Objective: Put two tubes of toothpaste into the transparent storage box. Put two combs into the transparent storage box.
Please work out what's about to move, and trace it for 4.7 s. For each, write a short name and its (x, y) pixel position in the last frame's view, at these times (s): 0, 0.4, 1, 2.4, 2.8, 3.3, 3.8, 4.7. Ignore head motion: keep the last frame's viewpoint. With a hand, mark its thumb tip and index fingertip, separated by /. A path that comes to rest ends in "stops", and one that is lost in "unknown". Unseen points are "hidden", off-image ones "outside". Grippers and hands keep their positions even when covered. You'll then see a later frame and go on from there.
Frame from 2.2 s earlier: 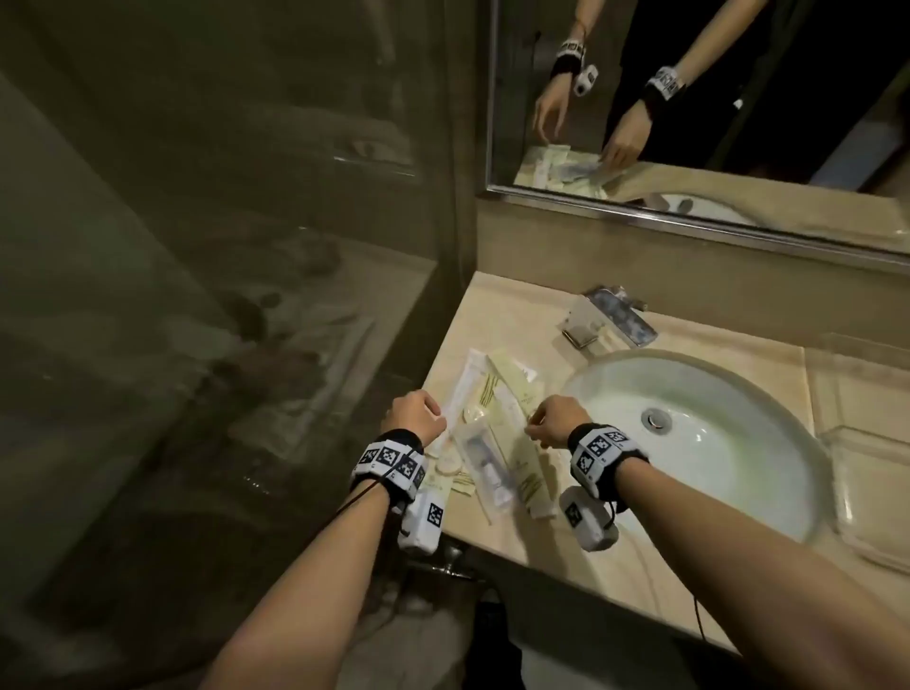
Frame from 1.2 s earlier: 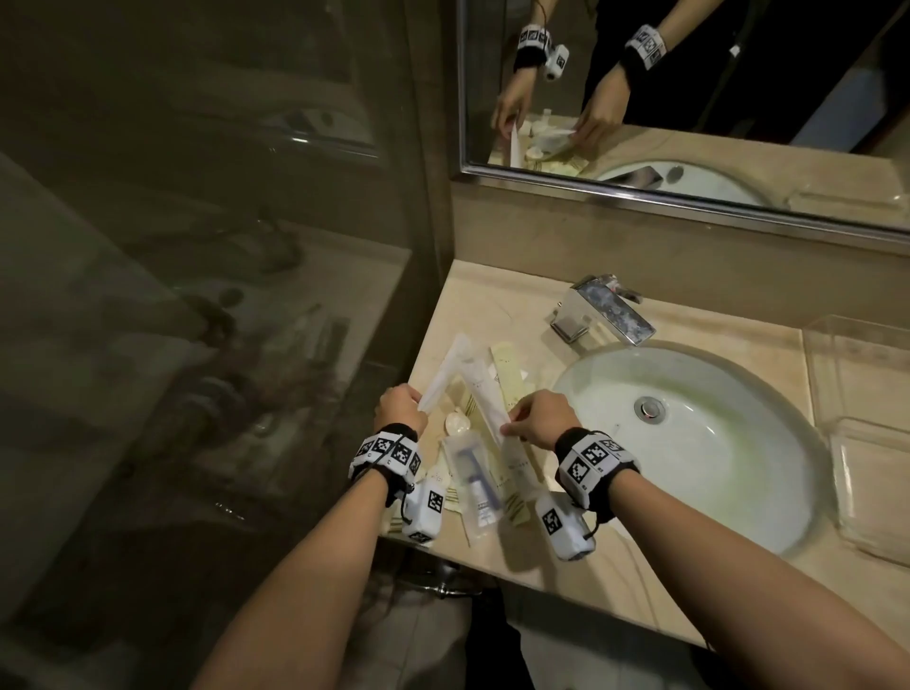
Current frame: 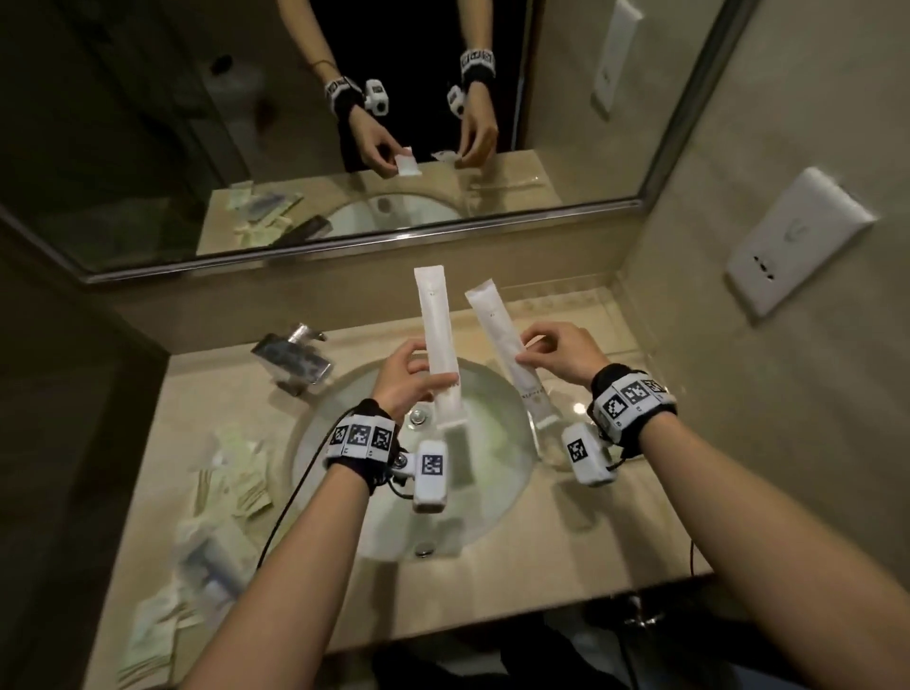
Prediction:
long white toothpaste packet: (438, 346) (500, 368) (506, 377) (592, 433) stops
long white toothpaste packet: (510, 353) (576, 405) (590, 435) hidden hidden hidden hidden hidden
left hand: (456, 382)/(437, 352) (525, 396)/(500, 371) (511, 375)/(504, 369) (559, 439)/(559, 419) (552, 429)/(555, 411) (426, 438)/(428, 432) (248, 567)/(249, 558) (214, 532)/(195, 504)
right hand: (517, 362)/(521, 352) (598, 399)/(589, 394) (621, 422)/(603, 424) (630, 429)/(617, 414) (619, 411)/(613, 402) (467, 381)/(464, 379) (293, 484)/(294, 481) (242, 501)/(262, 484)

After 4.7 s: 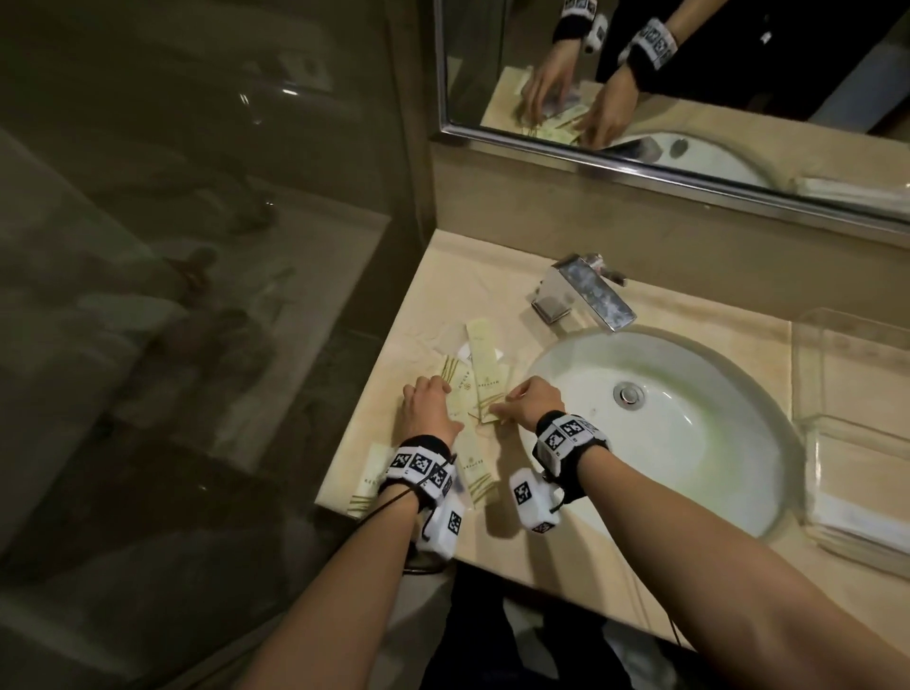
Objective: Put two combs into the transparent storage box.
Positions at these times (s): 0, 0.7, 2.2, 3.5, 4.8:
long pale green comb packet: (485, 370) (501, 362) outside (856, 462) hidden
long pale green comb packet: (468, 448) (474, 432) (865, 439) (837, 436) (888, 462)
left hand: (460, 424)/(449, 389) (470, 386)/(467, 383) (869, 404)/(856, 402) (833, 395)/(811, 390) (864, 469)/(870, 460)
right hand: (490, 407)/(511, 401) (523, 395)/(533, 386) outside outside outside

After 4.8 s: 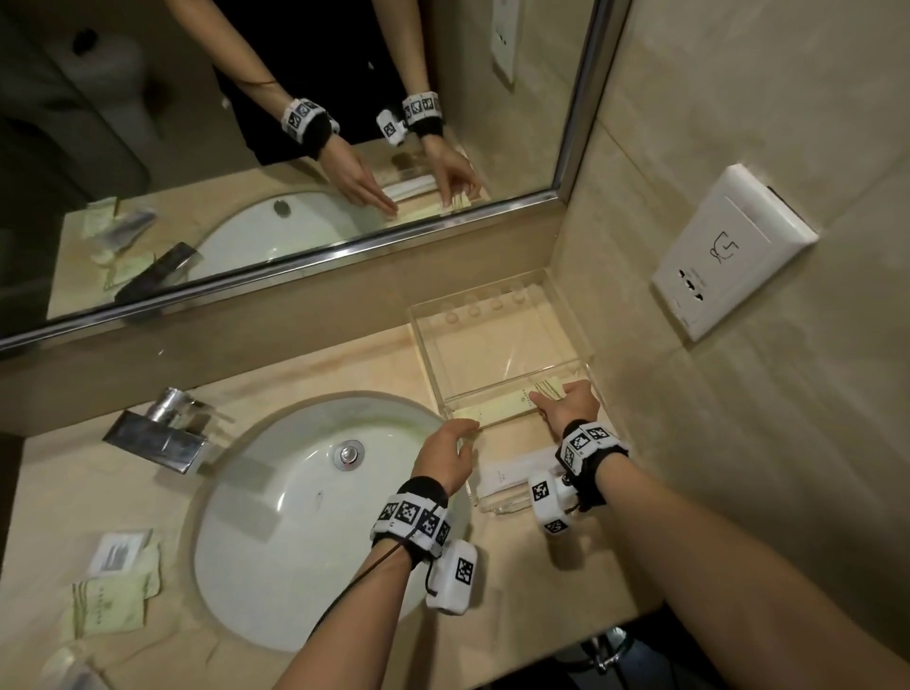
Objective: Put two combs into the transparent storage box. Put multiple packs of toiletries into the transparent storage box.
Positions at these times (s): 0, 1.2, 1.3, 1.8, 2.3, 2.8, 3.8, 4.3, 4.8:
small pale green toiletry sachet: (109, 605) (109, 605) (109, 605) (109, 605) (109, 605) (95, 606) (105, 539) (438, 396) (519, 433)
small pale green toiletry sachet: hidden hidden hidden outside hidden hidden outside (309, 484) (415, 472)
left hand: (467, 439)/(477, 423) (434, 428)/(438, 425) (405, 440)/(411, 436) (184, 638)/(191, 628) outside outside outside (307, 461)/(304, 446) (398, 452)/(396, 442)
right hand: (530, 395)/(560, 391) (535, 388)/(541, 385) (500, 391)/(504, 388) (264, 522)/(273, 516) (104, 654)/(121, 634) (101, 639)/(116, 579) (122, 556)/(141, 529) (460, 401)/(468, 389) (539, 422)/(546, 414)

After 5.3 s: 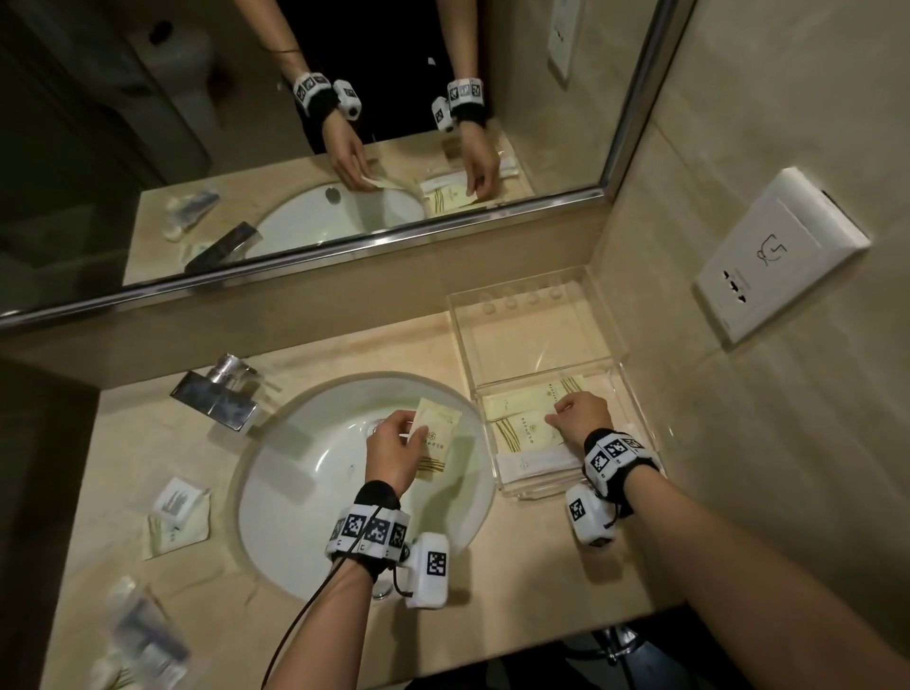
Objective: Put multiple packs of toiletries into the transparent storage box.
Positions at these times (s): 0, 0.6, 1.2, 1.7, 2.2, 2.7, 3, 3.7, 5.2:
small pale green toiletry sachet: (434, 438) (442, 424) (476, 424) (542, 413) (525, 432) (526, 431) (527, 430) hidden hidden
left hand: (420, 425)/(419, 417) (429, 411)/(428, 404) (469, 408)/(466, 400) (486, 410)/(495, 405) (493, 446)/(511, 437) (496, 463)/(516, 439) (496, 464)/(515, 438) (386, 474)/(398, 473) (114, 636)/(88, 622)
right hand: (548, 418)/(556, 412) (533, 442)/(552, 422) (522, 393)/(530, 393) (565, 405)/(574, 396) (545, 427)/(559, 432) (544, 425)/(558, 423) (548, 422)/(555, 425) (451, 428)/(456, 424) (168, 543)/(188, 485)

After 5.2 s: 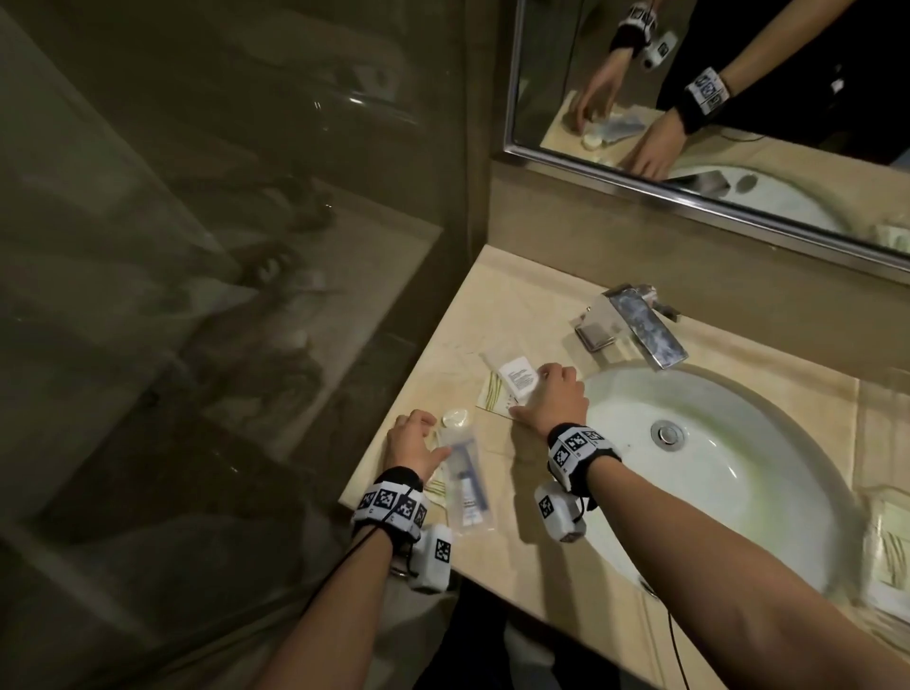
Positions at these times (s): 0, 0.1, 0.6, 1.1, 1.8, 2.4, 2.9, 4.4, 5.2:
small pale green toiletry sachet: (505, 397) (502, 397) (504, 407) (513, 425) (701, 398) outside outside hidden hidden
small pale green toiletry sachet: (432, 484) (432, 484) (437, 476) (439, 444) (590, 403) (885, 498) (879, 512) outside outside
left hand: (452, 454)/(434, 427) (453, 466)/(433, 429) (445, 455)/(440, 441) (435, 423)/(430, 420) (589, 365)/(588, 361) (894, 490)/(885, 461) (886, 514)/(876, 485) outside (885, 518)/(892, 520)
right hand: (510, 411)/(542, 374) (509, 411)/(541, 375) (515, 412)/(532, 402) (516, 421)/(527, 422) (720, 399)/(718, 387) outside outside outside outside

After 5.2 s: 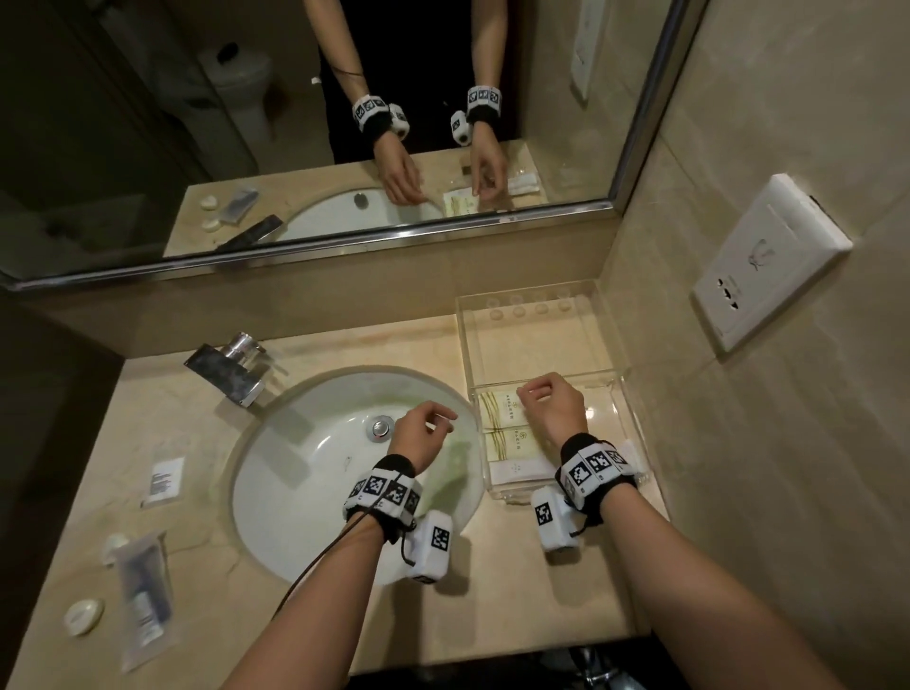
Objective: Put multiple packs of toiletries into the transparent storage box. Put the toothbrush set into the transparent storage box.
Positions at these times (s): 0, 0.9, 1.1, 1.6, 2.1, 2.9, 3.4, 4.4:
translucent toothbrush set pouch: (145, 599) (145, 599) (145, 599) (145, 592) (149, 586) (166, 496) (392, 430) (555, 431)
small clear packet with white label: (165, 479) (165, 479) (165, 479) (165, 486) (185, 486) (261, 450) (459, 417) (623, 380)
left hand: (442, 419)/(453, 417) (63, 611)/(65, 598) (67, 623)/(37, 610) (118, 578)/(80, 575) (136, 573)/(106, 571) (128, 487)/(128, 481) (361, 417)/(348, 408) (544, 425)/(532, 423)
right hand: (520, 390)/(529, 391) (142, 514)/(150, 508) (112, 532)/(121, 518) (150, 511)/(142, 475) (177, 502)/(176, 494) (235, 469)/(239, 458) (439, 431)/(445, 426) (616, 385)/(620, 378)

